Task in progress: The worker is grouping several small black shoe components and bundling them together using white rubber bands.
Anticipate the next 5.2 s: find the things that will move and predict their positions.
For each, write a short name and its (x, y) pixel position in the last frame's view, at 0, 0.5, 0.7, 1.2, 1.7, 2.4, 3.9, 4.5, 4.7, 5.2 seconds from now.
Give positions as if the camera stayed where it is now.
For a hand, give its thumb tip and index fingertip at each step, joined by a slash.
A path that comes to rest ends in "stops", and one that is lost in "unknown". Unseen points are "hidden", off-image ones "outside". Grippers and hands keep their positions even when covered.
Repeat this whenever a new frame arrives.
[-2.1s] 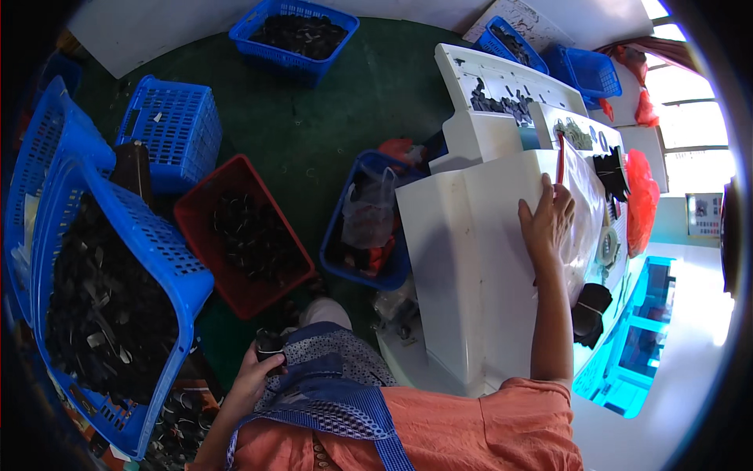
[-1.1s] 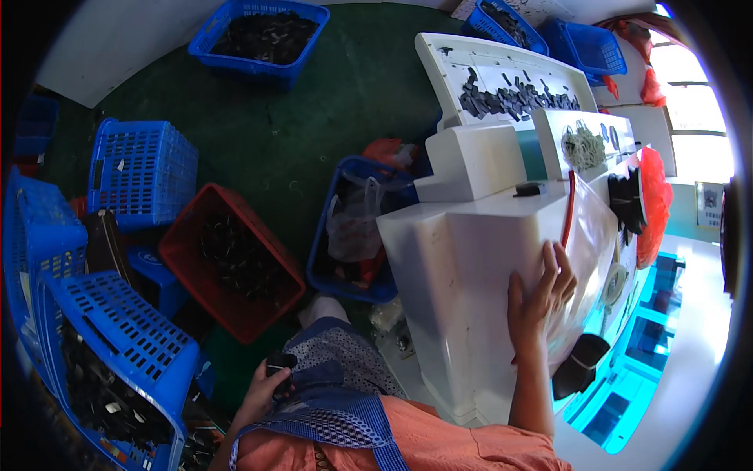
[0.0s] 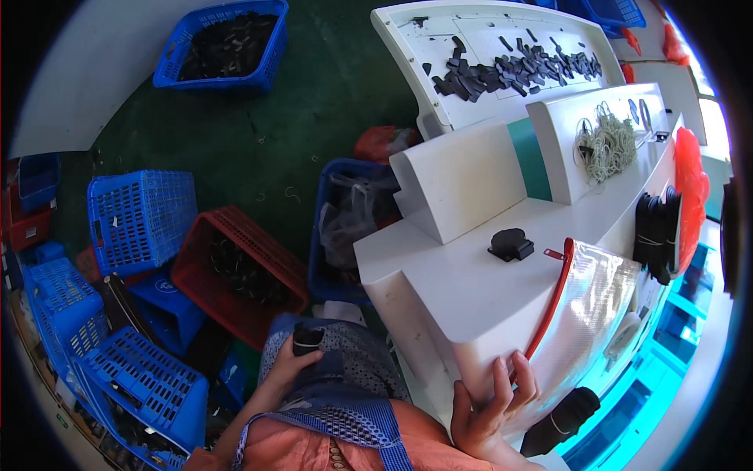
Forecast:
banded bundle of black pieces: (307, 339) (325, 324) (325, 300) (296, 249) (291, 234) (291, 225) (266, 455) (257, 456) (263, 456) (267, 459)
banded bundle of black pieces: hidden hidden hidden hidden hidden hidden (241, 441) (241, 441) (254, 442) (259, 451)
left hand: (321, 355)/(312, 337) (334, 342)/(333, 321) (333, 318)/(333, 298) (301, 255)/(302, 257) (300, 234)/(299, 237) (300, 235)/(300, 215) (274, 456)/(256, 454) (271, 454)/(247, 460) (278, 454)/(250, 459) (278, 457)/(261, 459)
right hand: (464, 388)/(501, 362) (458, 387)/(495, 364) (455, 399)/(490, 369) (459, 425)/(503, 404) (458, 418)/(501, 395) (486, 371)/(528, 340) (316, 355)/(299, 350) (249, 442)/(230, 443) (264, 443)/(246, 438) (253, 465)/(244, 470)

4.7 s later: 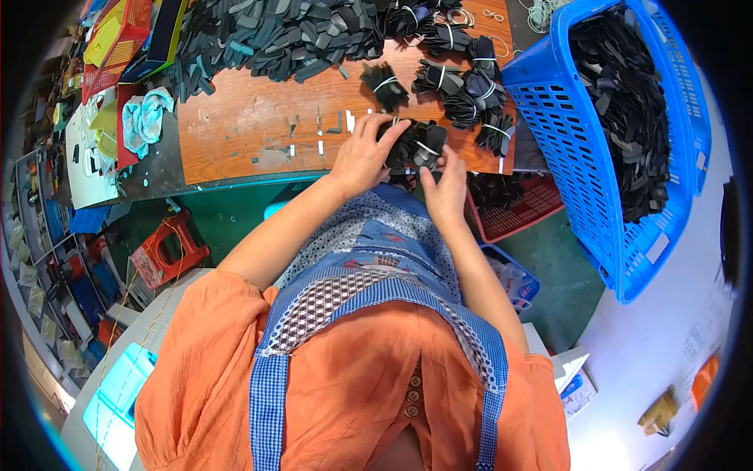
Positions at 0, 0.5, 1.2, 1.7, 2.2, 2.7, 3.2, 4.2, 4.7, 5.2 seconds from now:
banded bundle of black pieces: (397, 146) (377, 142) (360, 130) (363, 131) (361, 133) (364, 134) (363, 131) (357, 115) (369, 133) (389, 144)
banded bundle of black pieces: (425, 145) (410, 145) (386, 145) (386, 145) (386, 145) (386, 145) (386, 145) (386, 145) hidden hidden
banded bundle of black pieces: (385, 86) (370, 85) (389, 96) (389, 96) (389, 96) (389, 96) (389, 96) (389, 96) (408, 108) (453, 133)
banded bundle of black pieces: (461, 110) (461, 110) (437, 124) stops
banded bundle of black pieces: (445, 39) (445, 39) (445, 39) (445, 39) (445, 39) (445, 39) (447, 41) (477, 91) (407, 161) (412, 177)
banded bundle of black pieces: (407, 21) (407, 21) (407, 21) (407, 21) (407, 21) (407, 21) (406, 28) (460, 80) (393, 149) (418, 163)
left hand: (383, 171)/(409, 123) (376, 167)/(392, 138) (360, 156)/(384, 115) (357, 159)/(389, 123) (359, 159)/(383, 126) (359, 161)/(382, 130) (365, 157)/(379, 120) (352, 136)/(379, 78) (359, 149)/(392, 98) (369, 169)/(414, 112)
right hand: (425, 171)/(447, 145) (391, 116)/(387, 87) (417, 147)/(419, 116) (424, 112)/(435, 78) (480, 125)/(496, 99) (472, 73)/(484, 49) (417, 44)/(405, 15) (453, 105)/(467, 69) (388, 163)/(409, 143) (422, 187)/(435, 149)

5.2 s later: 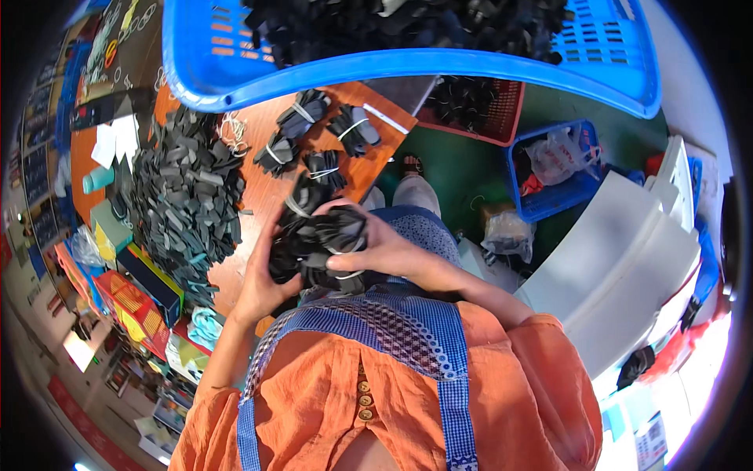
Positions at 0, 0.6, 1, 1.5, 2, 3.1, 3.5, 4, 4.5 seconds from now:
banded bundle of black pieces: (289, 257) (380, 255) (402, 221) hidden hidden hidden hidden hidden hidden
banded bundle of black pieces: (325, 171) (325, 171) (325, 171) (323, 170) (321, 169) (435, 142) hidden hidden hidden
banded bundle of black pieces: (277, 154) (277, 154) (277, 154) (277, 154) hidden (438, 126) hidden hidden hidden
banded bundle of black pieces: (304, 113) (304, 113) (304, 113) (304, 113) (304, 113) (450, 106) hidden hidden hidden
banded bundle of black pieces: (353, 130) (353, 130) (353, 130) (353, 130) (353, 130) (460, 148) hidden hidden hidden
banded bundle of black pieces: (337, 241) (436, 239) (448, 217) (498, 123) hidden hidden hidden hidden hidden
banded bundle of black pieces: (320, 239) (428, 221) (446, 198) (468, 111) hidden hidden hidden hidden hidden
left hand: (307, 273)/(283, 207) (403, 248)/(416, 203) (423, 213)/(431, 175) (488, 99)/(483, 95) (334, 177)/(303, 124) (426, 166)/(434, 95) (449, 165)/(452, 139) (326, 305)/(326, 302) (301, 346)/(304, 346)
right hand: (331, 264)/(320, 212) (447, 233)/(433, 218) (469, 203)/(450, 193) (533, 120)/(513, 110) (386, 153)/(376, 113) (441, 171)/(461, 108) (495, 147)/(494, 144) (427, 266)/(428, 259) (414, 245)/(409, 241)

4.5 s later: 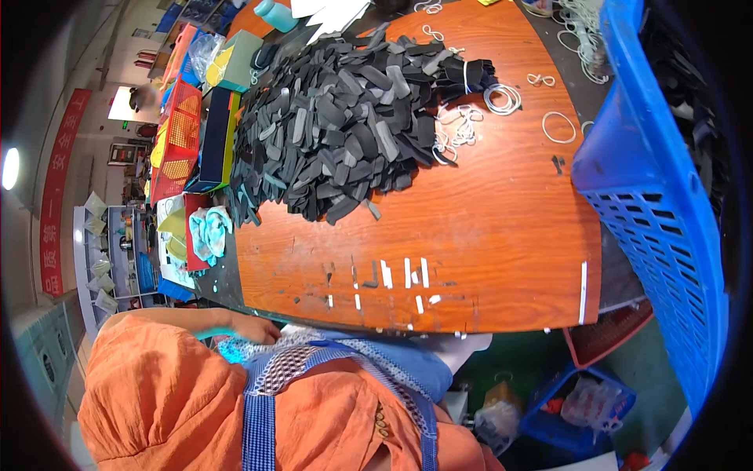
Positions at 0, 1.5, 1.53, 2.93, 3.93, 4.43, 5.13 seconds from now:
stack of black shoe pieces: hidden hidden hidden (320, 280) (308, 266) (250, 226) (246, 226)
left hand: (270, 346)/(271, 346) (310, 193)/(307, 186) (314, 190)/(312, 183) (314, 284)/(304, 269) (300, 262)/(297, 255) (256, 224)/(259, 226) (238, 216)/(246, 216)
right hand: (446, 374)/(446, 366) (508, 344)/(513, 332) (500, 344)/(504, 331) (330, 271)/(323, 263) (328, 201)/(312, 199) (316, 177)/(301, 169) (305, 206)/(293, 199)

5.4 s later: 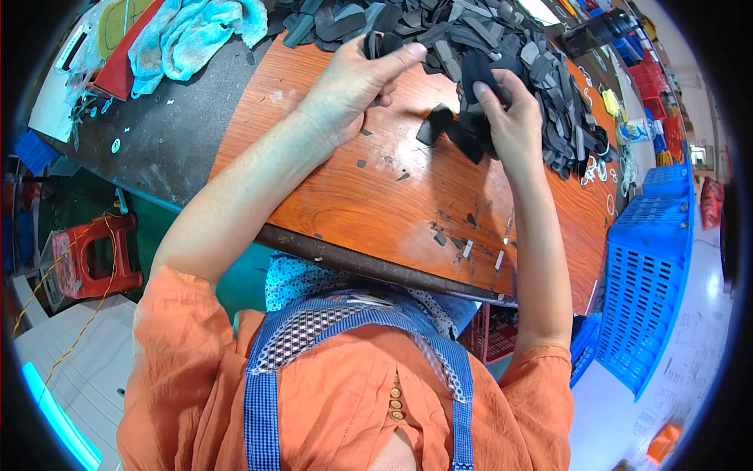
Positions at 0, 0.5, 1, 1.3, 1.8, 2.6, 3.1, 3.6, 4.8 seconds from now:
stack of black shoe pieces: (380, 46) (410, 77) (421, 95) (420, 98) (403, 60) (435, 118) (434, 110) (450, 198) (449, 177)
left hand: (422, 54)/(408, 61) (434, 67)/(421, 78) (454, 110)/(436, 106) (459, 118)/(447, 114) (433, 74)/(421, 76) (432, 131)/(430, 104) (436, 125)/(429, 106) (458, 177)/(466, 165) (430, 178)/(447, 161)
right hand: (473, 89)/(473, 78) (481, 139)/(488, 114) (460, 158)/(472, 144) (464, 160)/(479, 159) (466, 151)/(465, 137) (440, 121)/(442, 107) (480, 176)/(487, 167) (469, 186)/(477, 174) (505, 174)/(509, 165)

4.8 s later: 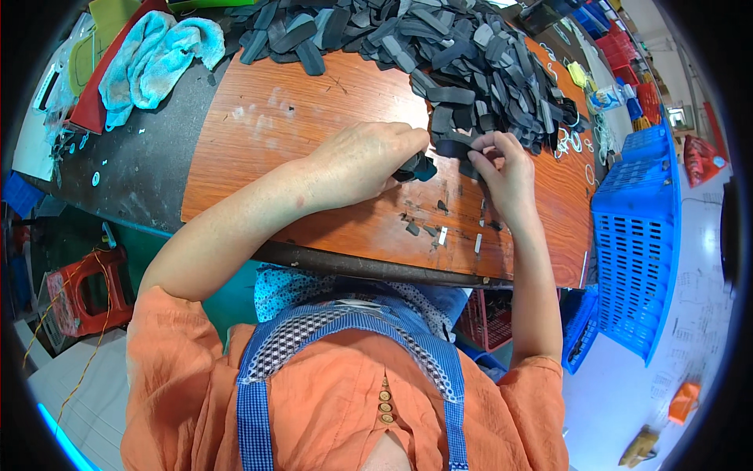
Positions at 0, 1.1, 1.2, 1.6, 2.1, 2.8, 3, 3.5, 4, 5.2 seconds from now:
stack of black shoe pieces: (414, 167) (408, 149) (419, 178) (416, 161) (423, 168) (420, 189) (419, 191) (421, 207) (428, 192) (419, 184)
flat black shoe piece: hidden (447, 234) (447, 234) (447, 234) (447, 234) (452, 229) (479, 180) hidden hidden hidden
flat black shoe piece: hidden hidden hidden hidden (473, 144) (473, 144) (473, 144) (486, 171) hidden hidden
left hand: (396, 171)/(410, 151) (392, 163)/(407, 136) (415, 168)/(430, 148) (402, 171)/(410, 147) (402, 177)/(414, 156) (403, 194)/(414, 176) (391, 196)/(409, 176) (391, 205)/(416, 191) (406, 195)/(422, 175) (393, 178)/(407, 168)
right hand: (473, 157)/(476, 147) (476, 177)/(481, 172) (462, 176)/(467, 169) (459, 155)/(465, 140) (476, 181)/(481, 168) (457, 246)/(467, 235) (472, 197)/(481, 192) (481, 181)/(495, 175) (495, 164)/(507, 149) (439, 125)/(447, 116)

